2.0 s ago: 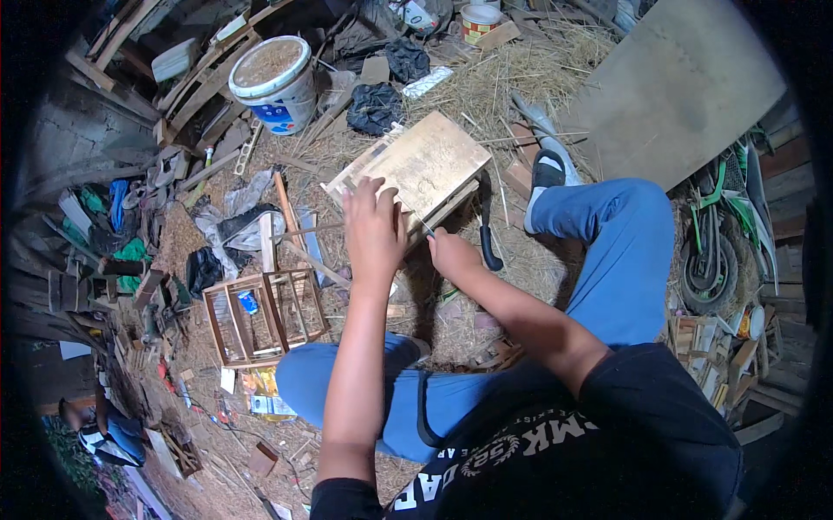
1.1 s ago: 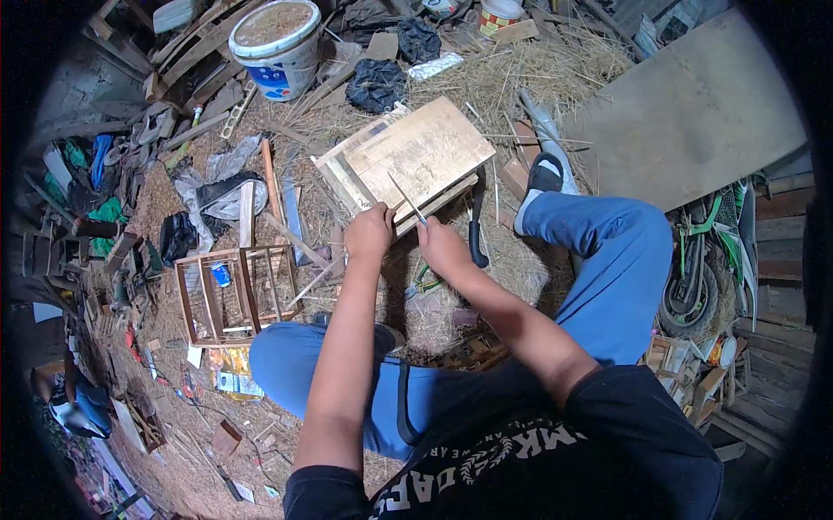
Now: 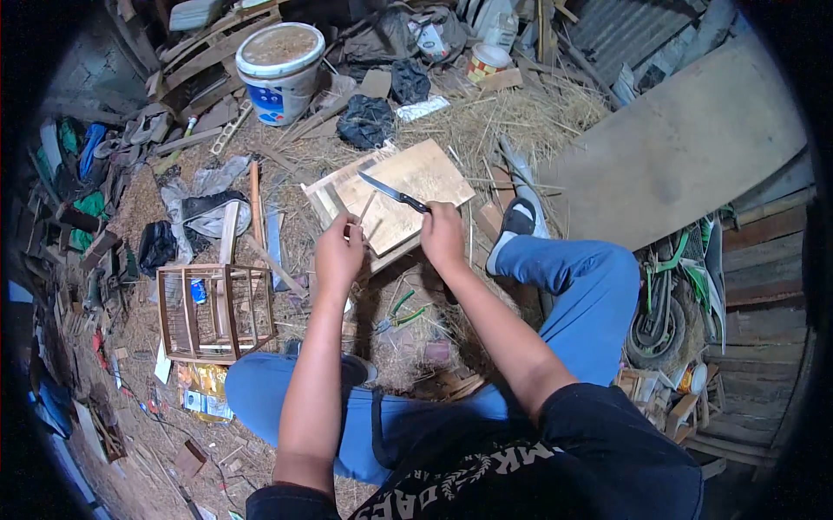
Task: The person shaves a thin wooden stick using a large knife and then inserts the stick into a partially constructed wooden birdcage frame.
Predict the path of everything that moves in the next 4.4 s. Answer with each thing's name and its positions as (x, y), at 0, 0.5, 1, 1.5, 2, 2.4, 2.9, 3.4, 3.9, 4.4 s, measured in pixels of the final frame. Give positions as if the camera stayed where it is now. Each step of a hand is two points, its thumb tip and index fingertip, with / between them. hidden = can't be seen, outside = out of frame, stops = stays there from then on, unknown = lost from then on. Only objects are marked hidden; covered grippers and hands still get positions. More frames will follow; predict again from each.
thin wooden stick: (361, 217) (391, 236) (393, 266) (349, 256) (373, 275) (355, 273) (355, 231) (356, 223) stops
large machete with black handle: (455, 252) (453, 253) (465, 246) (479, 222) (424, 209) (424, 184) (387, 234) (371, 245) (373, 233) (371, 240)
left hand: (355, 226)/(354, 225) (392, 246)/(392, 244) (348, 247)/(346, 245) (328, 249)/(326, 251) (372, 273)/(372, 270) (351, 273)/(349, 268) (344, 228)/(338, 230) (337, 217)/(329, 227) (338, 219)/(327, 233) (344, 220)/(339, 234)
right hand: (427, 214)/(430, 208) (445, 283)/(453, 276) (457, 264)/(457, 269) (459, 290)/(463, 288) (413, 293)/(418, 281) (403, 282)/(412, 277) (401, 297)/(412, 298) (383, 297)/(397, 298) (393, 277)/(399, 283) (388, 283)/(396, 292)

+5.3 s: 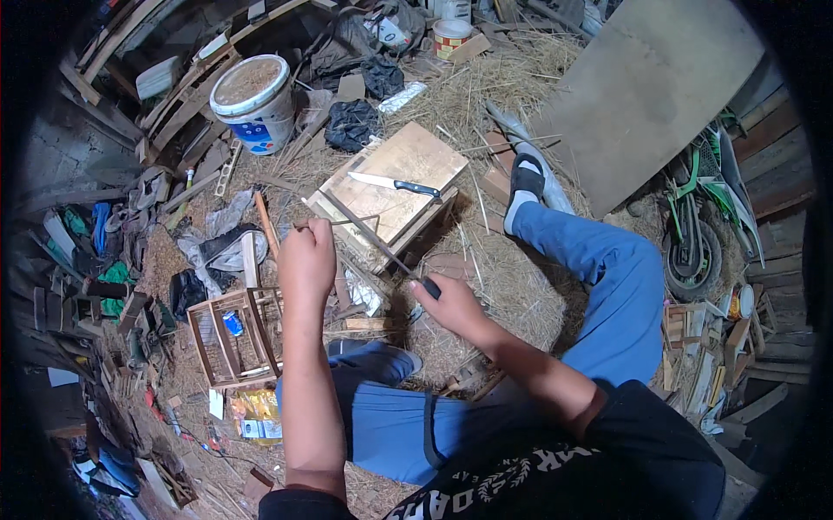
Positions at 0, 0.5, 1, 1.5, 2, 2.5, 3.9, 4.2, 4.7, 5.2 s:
thin wooden stick: (337, 222) (329, 215) (325, 216) (319, 214) (318, 216) (325, 229) (290, 256) (295, 268) (276, 304) (268, 307)
large machete with black handle: (375, 240) (376, 239) (371, 240) (372, 243) (371, 246) (394, 230) (383, 210) (385, 219) stops
left hand: (318, 221)/(320, 242) (306, 208)/(308, 226) (300, 212)/(302, 237) (269, 205)/(291, 208) (260, 209)/(280, 207) (275, 239)/(280, 231) (253, 251)/(255, 241) (236, 267)/(238, 254) (228, 304)/(233, 290) (261, 307)/(263, 308)
right hand: (413, 285)/(429, 293) (409, 282)/(424, 294) (405, 281)/(418, 289) (402, 280)/(416, 291) (398, 286)/(415, 293) (414, 270)/(425, 289) (405, 234)/(417, 227) (354, 269)/(358, 267) (343, 294)/(346, 295) (363, 294)/(362, 297)

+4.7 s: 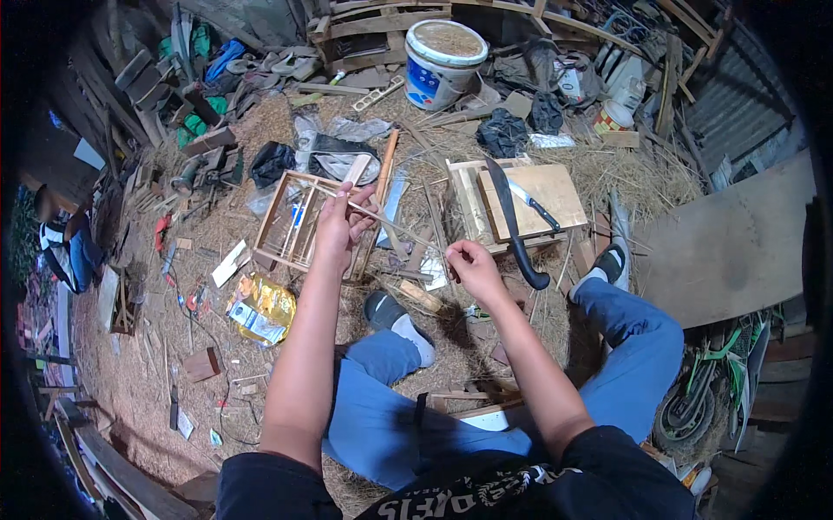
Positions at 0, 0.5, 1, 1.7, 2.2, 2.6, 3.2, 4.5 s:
thin wooden stick: (384, 221) (369, 220) (353, 231) (401, 186) (448, 185) (437, 205) (443, 211) (440, 215)
left hand: (343, 191)/(351, 185) (366, 215)/(362, 218) (351, 238)/(350, 241) (422, 205)/(423, 206) (435, 177)/(433, 176) (443, 204)/(441, 202) (451, 212)/(447, 209) (453, 212)/(449, 210)
right hand: (446, 252)/(444, 255) (459, 264)/(455, 266) (440, 300)/(436, 299) (486, 254)/(489, 252) (513, 250)/(524, 239) (513, 263)/(517, 275) (517, 266)/(516, 281) (527, 258)/(523, 285)

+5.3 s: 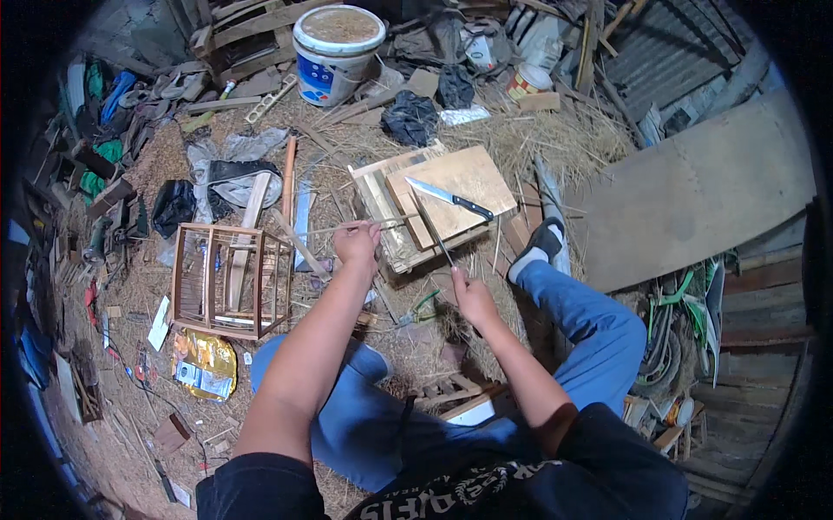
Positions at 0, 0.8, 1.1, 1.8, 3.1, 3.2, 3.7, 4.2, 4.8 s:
large machete with black handle: (435, 235) (435, 235) (446, 216) (438, 242) (436, 227) (430, 236) (432, 230) (438, 226) (432, 233)
right hand: (455, 269)/(462, 292) (452, 268)/(462, 294) (461, 254)/(457, 287) (455, 265)/(449, 304) (450, 265)/(451, 282) (447, 272)/(451, 288) (449, 266)/(446, 290) (453, 263)/(449, 276) (449, 267)/(446, 284)

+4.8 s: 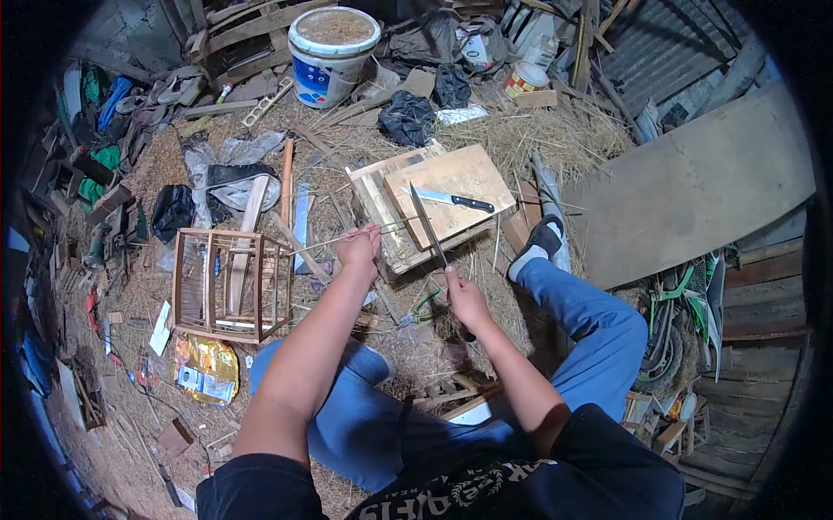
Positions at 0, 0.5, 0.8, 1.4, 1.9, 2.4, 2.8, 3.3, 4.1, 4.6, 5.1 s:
thin wooden stick: (357, 234) (355, 235) (375, 230) (388, 233) (382, 235) (381, 239) (379, 237) (378, 237) (378, 238) (379, 239) (430, 190)
large machete with black handle: (431, 234) (433, 236) (445, 232) (467, 230) (455, 236) (448, 241) (465, 221) (450, 247) (455, 242) (455, 242) (479, 173)
left hand: (369, 231)/(358, 226) (369, 230)/(358, 225) (377, 231)/(368, 220) (380, 238)/(377, 238) (378, 235)/(375, 234) (378, 238)/(374, 235) (372, 239)/(368, 239) (374, 240)/(371, 238) (374, 241)/(370, 239) (375, 239)/(369, 236) (430, 205)/(427, 212)
right hand: (449, 268)/(446, 285) (451, 273)/(446, 283) (461, 269)/(461, 297) (479, 269)/(474, 294) (468, 275)/(463, 300) (464, 277)/(462, 290) (468, 270)/(461, 280) (470, 274)/(469, 307) (472, 274)/(469, 307) (468, 282)/(461, 310) (500, 232)/(492, 246)

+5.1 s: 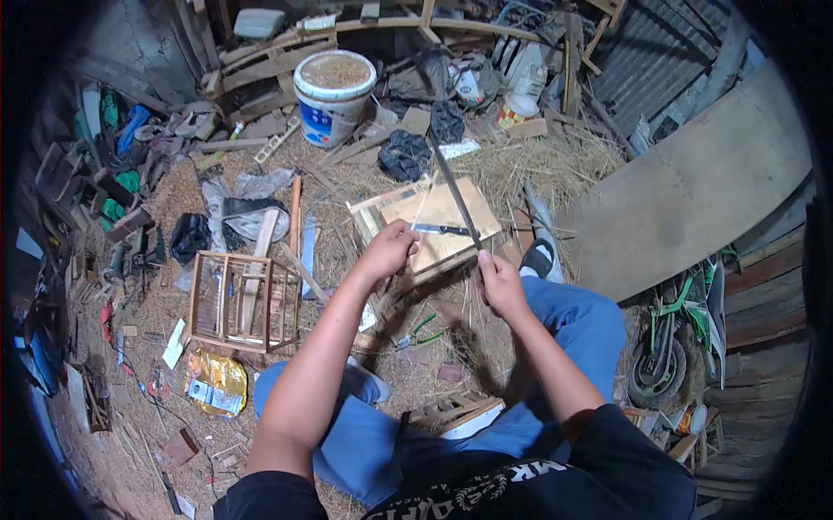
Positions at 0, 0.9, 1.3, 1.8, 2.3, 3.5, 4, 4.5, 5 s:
thin wooden stick: (415, 221) (505, 294) (557, 290) (535, 337) (544, 294) (545, 322) (546, 388) (514, 341) (497, 357)
large machete with black handle: (459, 204) (468, 366) (519, 367) (580, 80) (507, 338) (499, 369) (551, 96) (450, 387) (504, 138)
left hand: (415, 234)/(414, 240) (504, 342)/(507, 329) (552, 344)/(548, 328) (535, 364)/(535, 376) (539, 344)/(546, 356) (538, 360)/(545, 377) (534, 412)/(544, 432) (506, 389)/(518, 406) (484, 388)/(500, 406)
right hand: (479, 255)/(475, 269) (534, 350)/(566, 294) (569, 354)/(604, 295) (602, 143)/(604, 161) (568, 333)/(577, 288) (557, 355)/(582, 302) (591, 188)/(589, 191) (532, 373)/(563, 312) (576, 214)/(565, 208)

